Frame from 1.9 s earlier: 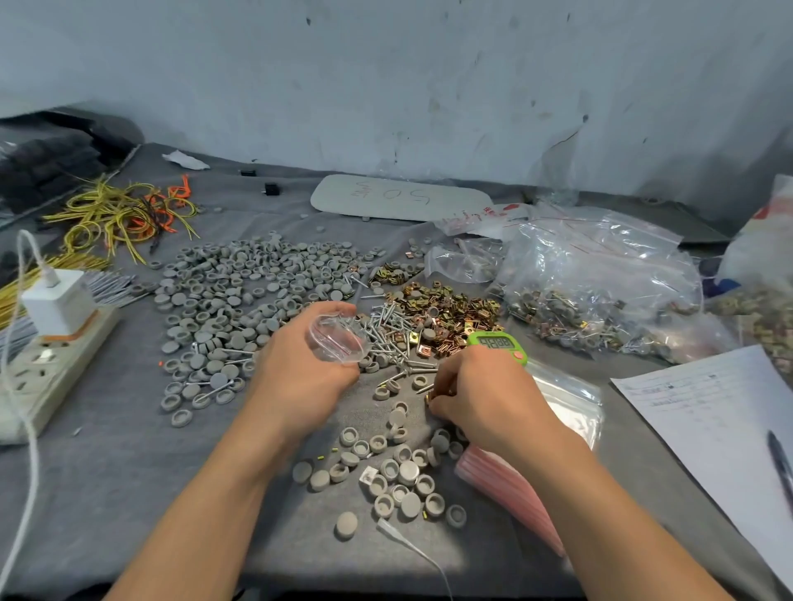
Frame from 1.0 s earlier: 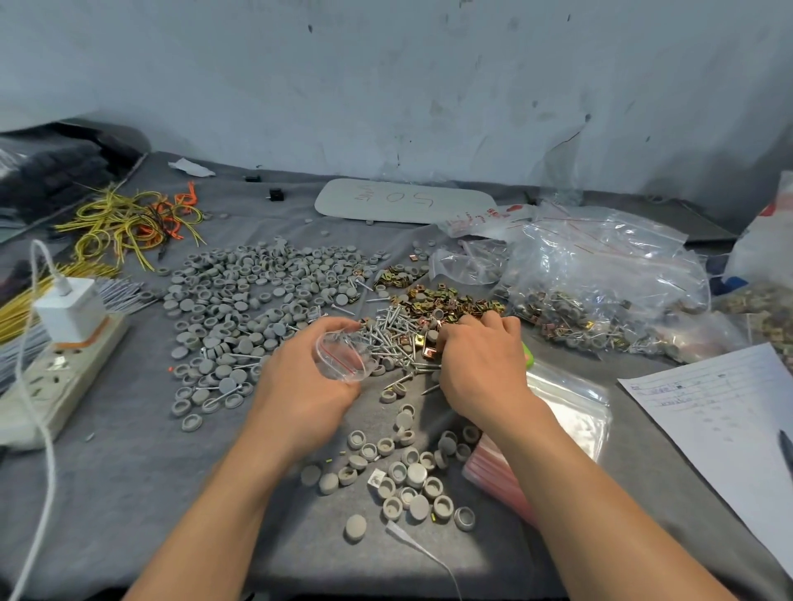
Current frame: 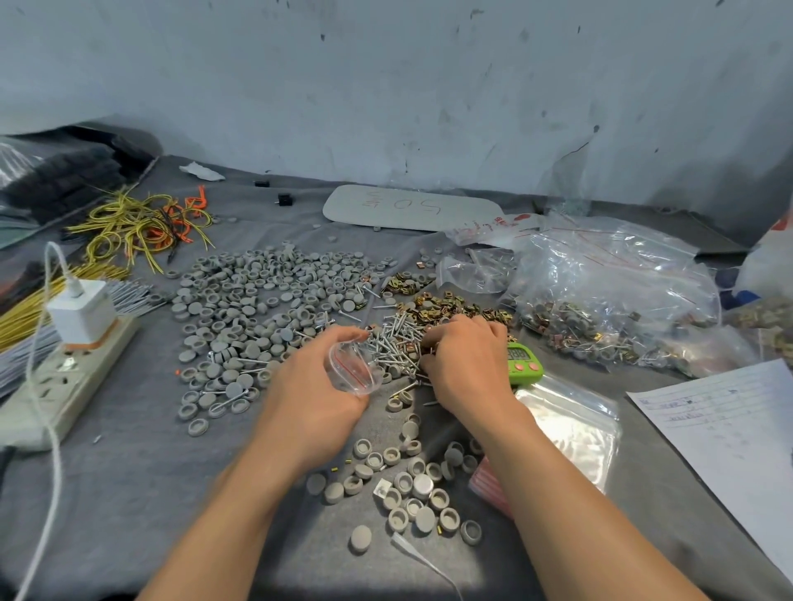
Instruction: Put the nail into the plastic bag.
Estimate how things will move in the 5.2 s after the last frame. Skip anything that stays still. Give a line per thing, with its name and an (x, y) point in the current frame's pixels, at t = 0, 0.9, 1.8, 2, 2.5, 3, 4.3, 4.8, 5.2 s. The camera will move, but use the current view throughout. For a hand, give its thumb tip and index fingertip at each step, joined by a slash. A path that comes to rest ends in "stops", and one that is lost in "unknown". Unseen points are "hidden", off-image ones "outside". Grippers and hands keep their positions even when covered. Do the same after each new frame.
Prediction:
small clear zip bag with hardware: (353, 368) (361, 372) (362, 376) (363, 377) (361, 378) (348, 358) (334, 348) (342, 351) (341, 350)
small brass clip: hidden (388, 358) (379, 372) (374, 370) hidden hidden hidden hidden hidden
left hand: (371, 391)/(374, 336) (365, 403)/(382, 336) (362, 404)/(385, 335) (363, 406)/(387, 336) (368, 404)/(385, 341) (367, 389)/(368, 319) (363, 378)/(354, 292) (358, 380)/(353, 295) (350, 381)/(349, 299)
right hand: (427, 347)/(420, 339) (385, 367)/(383, 347) (378, 381)/(371, 362) (373, 380)/(369, 362) (364, 384)/(359, 362) (425, 315)/(420, 314) (431, 345)/(420, 338) (428, 347)/(414, 330) (421, 338)/(416, 325)

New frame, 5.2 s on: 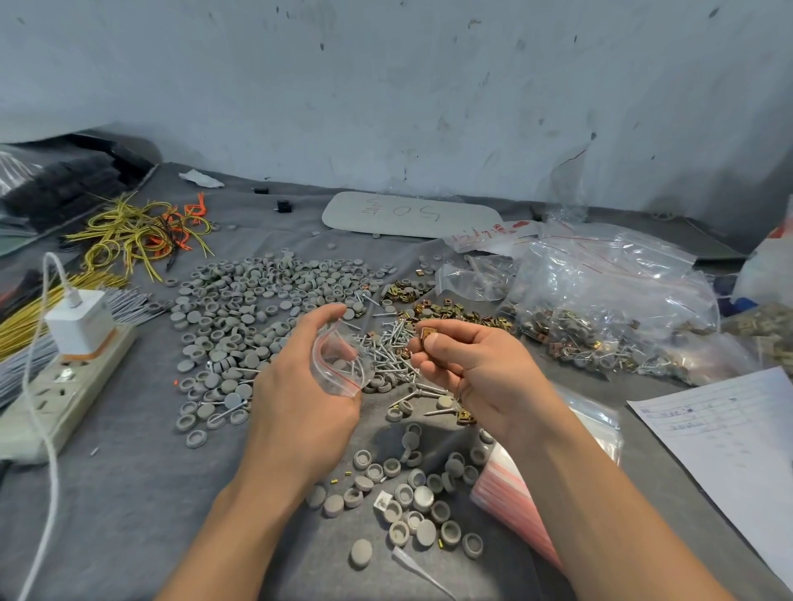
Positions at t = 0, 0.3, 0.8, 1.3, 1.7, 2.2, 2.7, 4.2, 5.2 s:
small clear zip bag with hardware: (341, 361) (352, 368) (375, 393) (403, 429) (402, 437) (400, 441) (396, 435) (396, 435) (375, 380)
small brass clip: (426, 335) (406, 357) (399, 368) (397, 370) (387, 369) (390, 373) (396, 375) (405, 376) hidden
left hand: (350, 391)/(349, 309) (368, 391)/(357, 309) (402, 394)/(404, 343) (397, 378)/(406, 352) (391, 376)/(397, 356) (395, 377)/(392, 364) (404, 393)/(402, 373) (400, 383)/(406, 364) (386, 414)/(392, 338)
right hand: (421, 348)/(416, 335) (412, 372)/(402, 356) (397, 363)/(396, 367) (404, 365)/(393, 373) (392, 380)/(382, 380) (390, 384)/(390, 399) (403, 392)/(397, 397) (411, 387)/(401, 390) (400, 362)/(384, 362)

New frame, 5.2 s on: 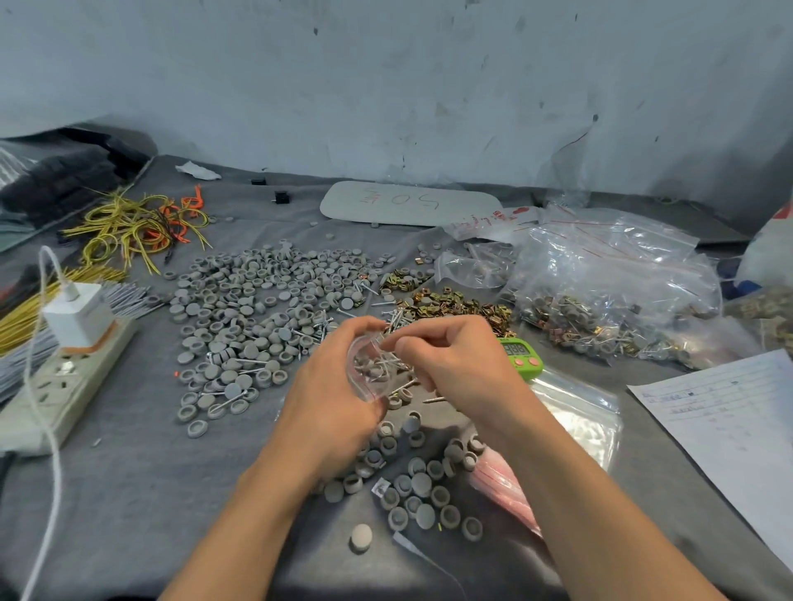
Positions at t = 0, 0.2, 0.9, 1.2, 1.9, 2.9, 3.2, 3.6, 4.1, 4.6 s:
small clear zip bag with hardware: (373, 368) (352, 355) (351, 353) (383, 372) (354, 339) (381, 367) (355, 343) (365, 349) (379, 360) (346, 338)
left hand: (384, 401)/(389, 326) (379, 388)/(374, 323) (379, 377)/(365, 308) (393, 399)/(398, 321) (384, 367)/(379, 300) (407, 397)/(406, 321) (388, 377)/(372, 305) (397, 383)/(384, 311) (401, 398)/(394, 317) (375, 371)/(360, 298)
right hand: (397, 349)/(380, 350) (427, 340)/(412, 347) (409, 413)/(400, 412) (403, 353)/(401, 350) (404, 428)/(401, 419) (395, 343)/(380, 330) (404, 412)/(392, 410) (411, 364)/(410, 369) (414, 326)/(407, 333) (384, 435)/(383, 436)

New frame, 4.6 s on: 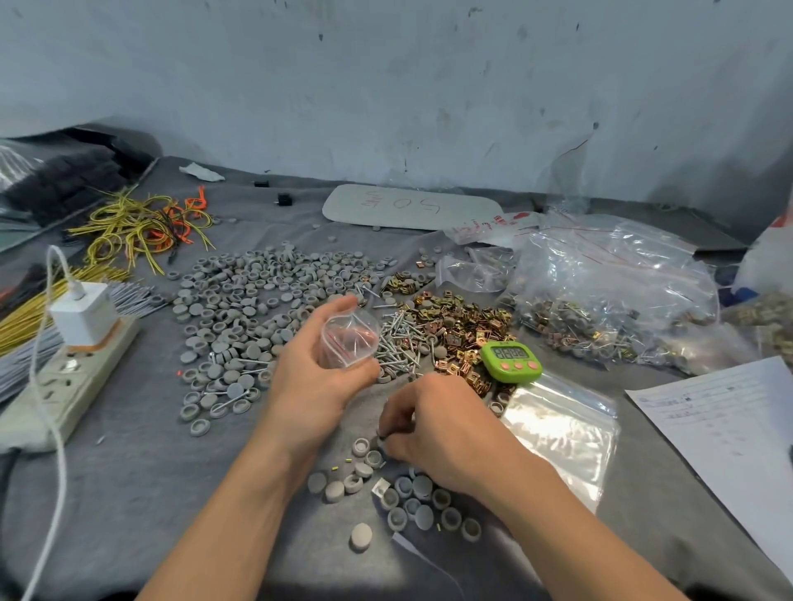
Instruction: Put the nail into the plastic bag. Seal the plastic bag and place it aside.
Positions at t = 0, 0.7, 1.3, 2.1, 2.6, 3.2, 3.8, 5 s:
small clear zip bag with hardware: (348, 340) (386, 373) (330, 335) (373, 360) (332, 335) (382, 373) (379, 363) (389, 378)
left hand: (377, 372)/(363, 301) (399, 407)/(408, 319) (361, 357)/(349, 293) (403, 380)/(386, 311) (365, 353)/(344, 296) (391, 396)/(398, 322) (397, 344)/(393, 315) (376, 338)/(374, 337)
right hand: (385, 436)/(383, 437) (390, 361)/(378, 360) (393, 420)/(389, 417) (418, 345)/(409, 349) (411, 375)/(403, 377) (394, 346)/(375, 345) (400, 353)/(394, 345) (411, 340)/(409, 345)

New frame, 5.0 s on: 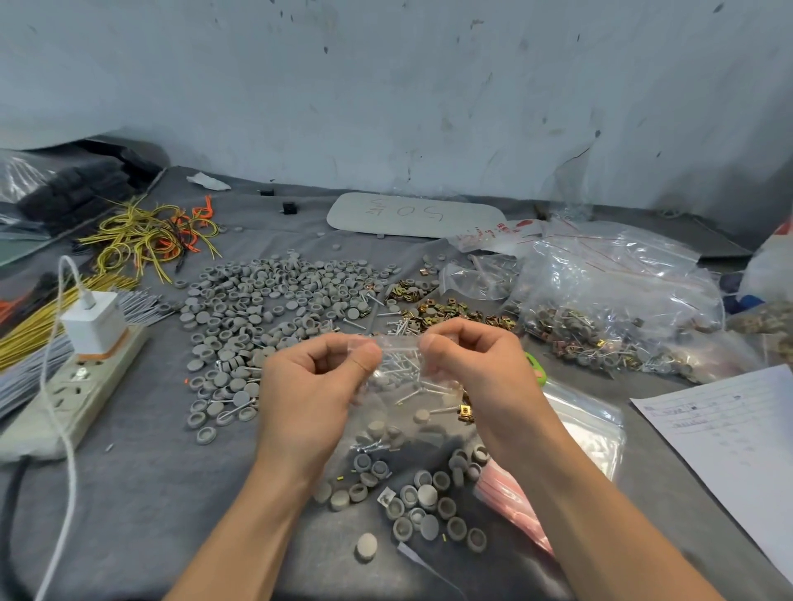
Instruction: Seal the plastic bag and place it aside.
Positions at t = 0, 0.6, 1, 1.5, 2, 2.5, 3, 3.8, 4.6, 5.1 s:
small clear zip bag with hardware: (394, 387) (389, 398) (387, 396) (389, 397) (392, 403) (390, 384) (389, 364) (537, 299) (608, 357) (598, 382)
empty clear zip bag: hidden hidden hidden hidden hidden hidden hidden (532, 465) (532, 465) (517, 473)
left hand: (381, 347)/(379, 346) (395, 357)/(393, 347) (394, 355)/(392, 356) (396, 353)/(395, 346) (401, 355)/(403, 353) (369, 348)/(380, 348) (352, 329)/(365, 331) (514, 355)/(518, 355) (525, 334)/(522, 300) (472, 385)/(491, 368)
right hand: (416, 349)/(414, 354) (398, 358)/(396, 358) (401, 352)/(397, 354) (401, 355)/(397, 355) (398, 359)/(391, 360) (416, 346)/(407, 353) (402, 350)/(388, 355) (522, 348)/(527, 336) (589, 387)/(581, 386) (545, 521)/(515, 424)

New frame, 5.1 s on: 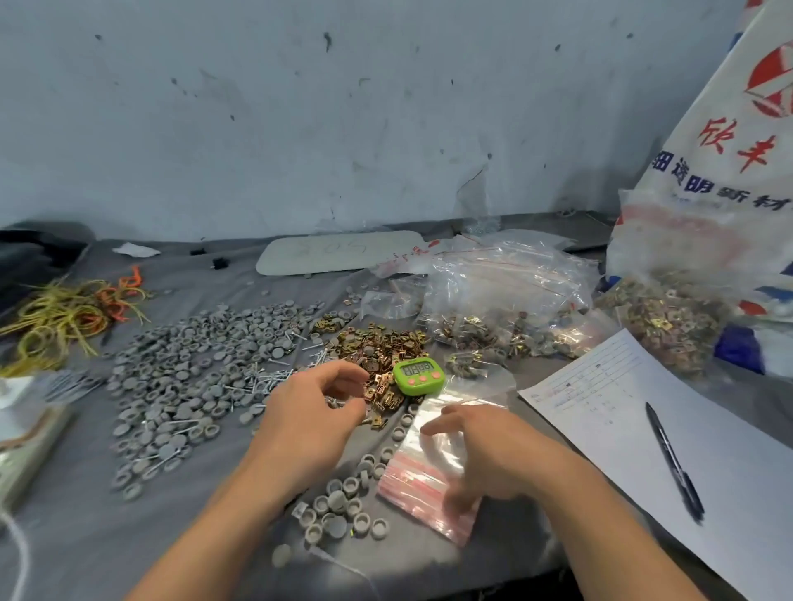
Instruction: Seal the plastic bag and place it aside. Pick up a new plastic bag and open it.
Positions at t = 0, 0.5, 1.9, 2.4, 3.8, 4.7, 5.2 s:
empty clear zip bag: (428, 468) (439, 462) (455, 460) (412, 358) (339, 389) (328, 390) (330, 409)
left hand: (362, 398)/(374, 380) (354, 395)/(365, 374) (431, 451)/(412, 423) (452, 488)/(448, 461) (341, 411)/(340, 398) (343, 404)/(344, 396) (335, 422)/(317, 418)
right hand: (442, 503)/(418, 424) (461, 431)/(444, 439) (461, 396)/(464, 410) (464, 327)/(453, 331) (333, 401)/(324, 412) (334, 394)/(318, 408) (346, 396)/(331, 425)

